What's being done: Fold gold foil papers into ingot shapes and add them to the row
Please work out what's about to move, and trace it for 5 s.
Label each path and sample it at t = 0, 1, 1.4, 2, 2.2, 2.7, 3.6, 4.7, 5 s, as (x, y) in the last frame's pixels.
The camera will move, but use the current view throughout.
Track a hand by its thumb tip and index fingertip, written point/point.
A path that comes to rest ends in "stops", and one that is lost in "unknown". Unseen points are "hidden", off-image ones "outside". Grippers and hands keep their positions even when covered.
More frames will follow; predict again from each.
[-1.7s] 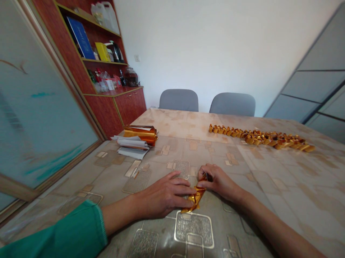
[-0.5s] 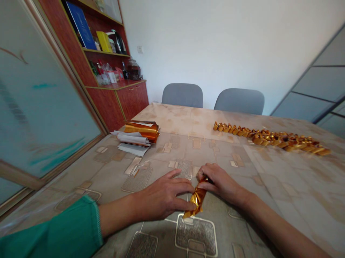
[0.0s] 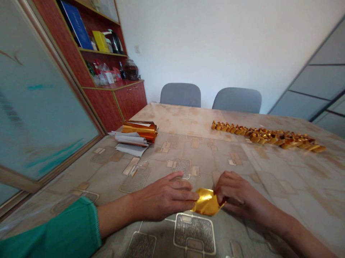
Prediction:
gold foil paper piece: (206, 202) (201, 195) (200, 193) (199, 195) (199, 193) (199, 194) stops
left hand: (185, 208)/(196, 210) (189, 201)/(194, 203) (189, 196)/(192, 199) (191, 202)/(192, 205) (190, 201)/(192, 204) (187, 200)/(189, 205) (188, 207)/(195, 209) (192, 212)/(195, 211) (190, 210)/(191, 210)
right hand: (215, 203)/(216, 206) (211, 206)/(209, 205) (212, 194)/(211, 200) (206, 202)/(210, 203) (207, 199)/(210, 204) (203, 199)/(207, 203) (211, 198)/(209, 202) (204, 192)/(205, 192) (204, 191)/(205, 189)

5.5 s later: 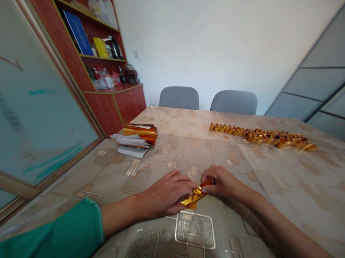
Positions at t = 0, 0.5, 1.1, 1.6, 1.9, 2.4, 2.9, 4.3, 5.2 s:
gold foil paper piece: (196, 196) (197, 195) (198, 195) (199, 193) (198, 192) (199, 192) (200, 192) (198, 204) (205, 204)
left hand: (187, 205)/(193, 200) (187, 205)/(200, 199) (190, 208)/(197, 204) (188, 208)/(198, 204) (182, 211)/(197, 207) (183, 213)/(197, 210) (179, 248)/(199, 210) (176, 241)/(193, 217) (186, 235)/(200, 218)
right hand: (202, 190)/(203, 188) (202, 189)/(203, 188) (202, 186)/(206, 183) (207, 215)/(199, 190) (207, 226)/(196, 195) (207, 219)/(199, 191) (208, 199)/(202, 181) (207, 196)/(207, 198) (210, 196)/(210, 197)

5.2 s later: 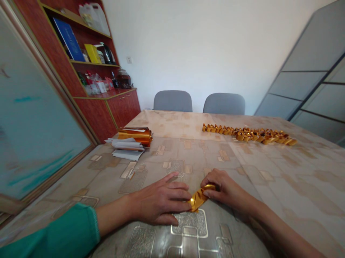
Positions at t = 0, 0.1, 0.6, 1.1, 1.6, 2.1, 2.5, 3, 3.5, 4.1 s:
gold foil paper piece: (198, 199) (198, 198) (201, 198) (200, 199) (199, 197) (200, 195) (197, 196) (195, 197) (194, 175) (204, 175)
left hand: (181, 228)/(194, 211) (182, 226)/(194, 211) (189, 226)/(202, 208) (188, 226)/(202, 214) (188, 226)/(204, 215) (194, 207)/(200, 208) (195, 203)/(190, 192) (199, 198)/(200, 188) (196, 173)/(190, 175) (201, 172)/(200, 174)
right hand: (203, 192)/(203, 192) (203, 192)/(203, 191) (203, 192)/(204, 182) (203, 182)/(202, 168) (205, 193)/(209, 194) (206, 188)/(210, 190) (207, 190)/(205, 189) (205, 187)/(205, 190) (204, 173)/(204, 175) (206, 170)/(205, 174)

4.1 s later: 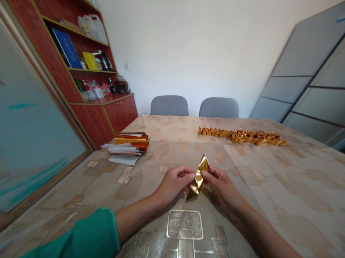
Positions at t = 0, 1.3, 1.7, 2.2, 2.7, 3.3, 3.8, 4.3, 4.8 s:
gold foil paper piece: (199, 177) (191, 175) (190, 172) (190, 171) (191, 173) (187, 169) (189, 171) stops
left hand: (196, 174)/(195, 176) (190, 173)/(184, 172) (194, 176)/(186, 174) (193, 173)/(188, 175) (196, 176)/(190, 178) (193, 171)/(188, 171) (194, 174)/(191, 175) stops
right hand: (201, 172)/(200, 176) (196, 187)/(190, 184) (197, 185)/(195, 188) (196, 176)/(202, 183) (196, 180)/(201, 186) (195, 177)/(199, 178) (195, 177)/(200, 185) (196, 176)/(199, 183) (194, 181)/(195, 176)

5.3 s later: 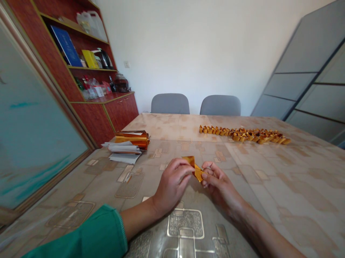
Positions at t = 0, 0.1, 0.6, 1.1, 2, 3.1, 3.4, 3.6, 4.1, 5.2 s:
gold foil paper piece: (195, 169) (195, 170) (189, 173) (190, 181) (193, 175) (194, 177) (194, 178) (191, 170) (194, 172) (194, 173)
left hand: (192, 174)/(195, 173) (195, 178)/(200, 176) (188, 164)/(184, 165) (191, 174)/(184, 175) (194, 174)/(190, 175) (198, 179)/(193, 180) (197, 178)/(189, 180) (194, 173)/(185, 174) (196, 174)/(189, 177) (196, 175)/(189, 178)
right hand: (203, 173)/(204, 170) (202, 174)/(204, 170) (202, 175)/(199, 167) (193, 192)/(186, 190) (196, 175)/(200, 182) (194, 178)/(199, 178) (198, 173)/(201, 174) (197, 175)/(199, 178) (196, 177)/(200, 184) (194, 179)/(197, 183)

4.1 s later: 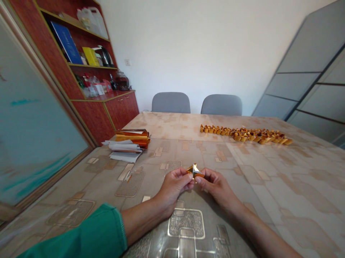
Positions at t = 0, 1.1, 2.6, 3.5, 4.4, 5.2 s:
gold foil paper piece: (195, 171) (195, 172) (201, 182) (203, 179) (201, 180) (200, 183)
left hand: (197, 174)/(190, 177) (197, 175)/(190, 178) (202, 182)/(195, 182) (201, 179)/(196, 181) (201, 177)/(195, 180) (195, 182)/(191, 181)
right hand: (197, 177)/(201, 184) (195, 179)/(197, 183) (200, 173)/(201, 181) (202, 170)/(203, 178) (203, 173)/(199, 183) (206, 177)/(202, 188)

